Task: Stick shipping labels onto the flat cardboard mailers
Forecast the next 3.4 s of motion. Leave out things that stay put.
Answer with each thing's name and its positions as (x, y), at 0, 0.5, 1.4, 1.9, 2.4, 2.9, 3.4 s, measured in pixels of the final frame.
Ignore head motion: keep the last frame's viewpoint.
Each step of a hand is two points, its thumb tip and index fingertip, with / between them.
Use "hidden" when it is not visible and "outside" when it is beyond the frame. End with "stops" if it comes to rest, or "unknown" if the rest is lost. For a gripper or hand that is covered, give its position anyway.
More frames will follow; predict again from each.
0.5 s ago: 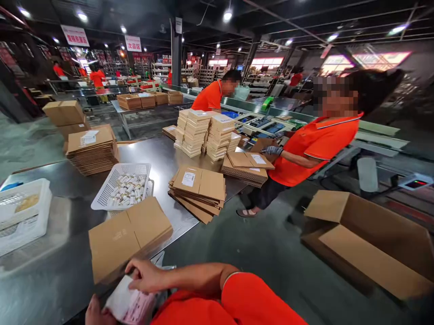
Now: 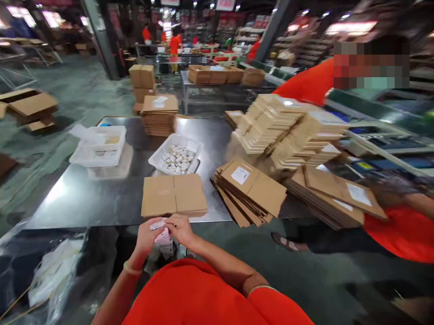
strip of shipping labels on backing paper: (162, 235) (162, 232) (161, 244) (159, 233) (166, 232) (155, 237) (159, 232)
flat cardboard mailer: (174, 194) (174, 194) (174, 194) (173, 195) (247, 177) (256, 186) (256, 186)
white shipping label: (158, 225) (158, 222) (156, 193) (159, 192) (232, 166) (232, 172) (232, 172)
left hand: (164, 228)/(162, 221) (166, 234)/(166, 227) (165, 236)/(166, 227) (161, 225)/(164, 214) (169, 232)/(169, 222) (143, 224)/(140, 221) (163, 230)/(160, 222)
right hand: (163, 225)/(163, 228) (169, 209)/(167, 212) (156, 189)/(159, 178) (195, 193)/(199, 192) (263, 187)/(273, 189) (158, 231)/(160, 226) (162, 227)/(162, 228)

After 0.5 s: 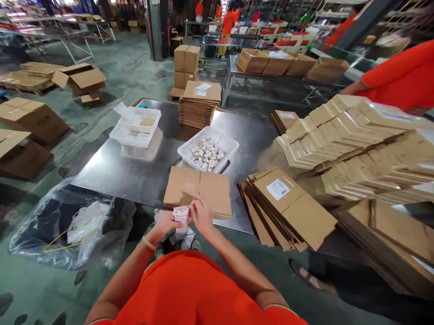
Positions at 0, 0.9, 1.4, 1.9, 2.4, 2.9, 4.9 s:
strip of shipping labels on backing paper: (180, 222) (177, 233) (176, 222) (185, 224) (173, 225) (178, 222) (183, 220)
flat cardboard mailer: (198, 190) (198, 190) (197, 189) (290, 194) (301, 207) stops
flat cardboard mailer: hidden hidden hidden (199, 192) (199, 192) (199, 192) (250, 180)
white shipping label: (181, 214) (182, 183) (185, 184) (274, 177) (278, 185) (278, 185) hidden
white shipping label: hidden hidden hidden hidden hidden (176, 215) (233, 167)
left hand: (184, 226)/(184, 219) (183, 227)/(184, 219) (180, 215)/(184, 205) (188, 225)/(189, 215) (165, 210)/(162, 205) (182, 222)/(180, 213) (182, 213)/(184, 210)
right hand: (191, 203)/(189, 206) (181, 179)/(186, 169) (220, 193)/(225, 193) (311, 212)/(325, 218) (178, 221)/(180, 216) (182, 218)/(182, 219) (277, 198)/(278, 199)

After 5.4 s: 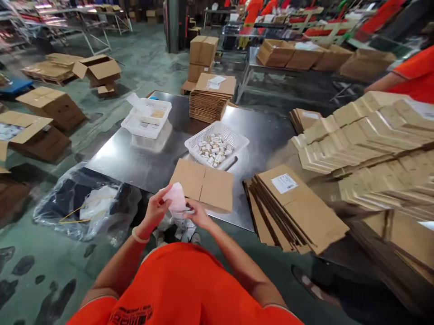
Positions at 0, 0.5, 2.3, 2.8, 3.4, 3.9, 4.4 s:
strip of shipping labels on backing paper: (176, 199) (172, 215) (184, 209) (187, 210) (179, 214) (181, 213) (170, 213)
flat cardboard mailer: (202, 184) (202, 184) (223, 178) (300, 204) stops
white shipping label: hidden (170, 209) (208, 168) (282, 182) stops
white shipping label: hidden hidden hidden hidden (175, 205) (188, 183) (189, 177)
left hand: (172, 199)/(170, 185) (175, 214)/(173, 205) (187, 206)/(191, 200) (188, 208)/(188, 198) (182, 209)/(180, 203) (188, 209)/(187, 207) (177, 209)/(177, 208)
right hand: (183, 215)/(185, 208) (173, 206)/(174, 206) (252, 188)/(256, 191) (220, 208)/(222, 204) (178, 204)/(179, 204) (197, 170)/(198, 172) (182, 176)/(188, 165)

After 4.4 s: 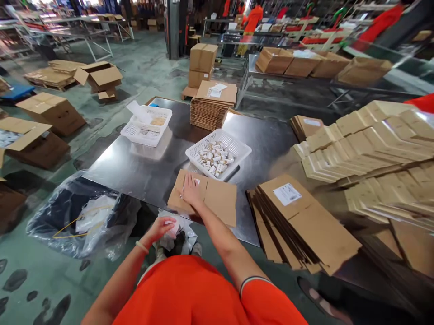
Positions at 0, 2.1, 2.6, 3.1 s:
strip of shipping labels on backing paper: (170, 227) (169, 217) (176, 226) (180, 227)
white shipping label: (189, 187) (295, 199) stops
left hand: (178, 223)/(177, 222) (168, 206)/(166, 198) (180, 227)/(178, 218) (181, 238)/(182, 231)
right hand: (183, 186)/(188, 175) (177, 230)/(183, 231) (177, 225)/(179, 220) (188, 213)/(189, 217)

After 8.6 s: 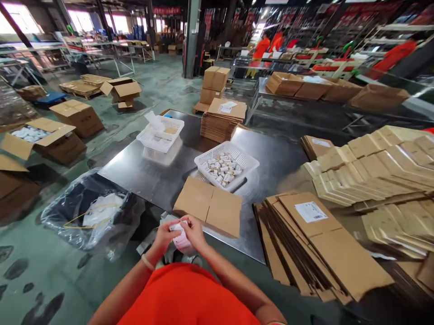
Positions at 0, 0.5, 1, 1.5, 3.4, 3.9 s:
strip of shipping labels on backing paper: (180, 237) (187, 229) (178, 235) (184, 232) (185, 229) (184, 220)
flat cardboard mailer: (209, 206) (209, 206) (209, 206) (206, 204) (318, 231) (318, 231)
white shipping label: (177, 227) (191, 217) (195, 197) (195, 194) (296, 204) (296, 204)
white shipping label: hidden hidden hidden hidden (184, 219) (195, 198)
left hand: (182, 230)/(179, 221) (190, 233)/(192, 228) (181, 244)/(179, 239) (190, 229)/(193, 218) (189, 227)/(188, 221) (185, 239)/(182, 238)
right hand: (181, 224)/(181, 222) (198, 206)/(199, 209) (199, 189)/(205, 179) (234, 209)/(235, 209) (191, 219)/(189, 222) (202, 189)/(205, 185)

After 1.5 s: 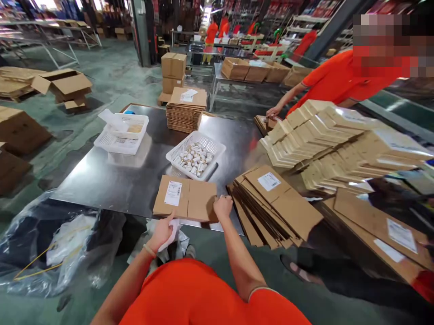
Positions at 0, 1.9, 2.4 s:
strip of shipping labels on backing paper: (170, 233) (169, 232) (168, 221)
flat cardboard mailer: (186, 199) (277, 198) (277, 198)
white shipping label: (173, 192) (258, 179) (258, 179)
white shipping label: hidden (166, 222) (175, 195)
left hand: (175, 228)/(176, 216) (172, 228)/(171, 222) (171, 241)/(169, 239)
right hand: (212, 196)/(213, 195) (173, 220)/(172, 223) (180, 185)/(182, 180)

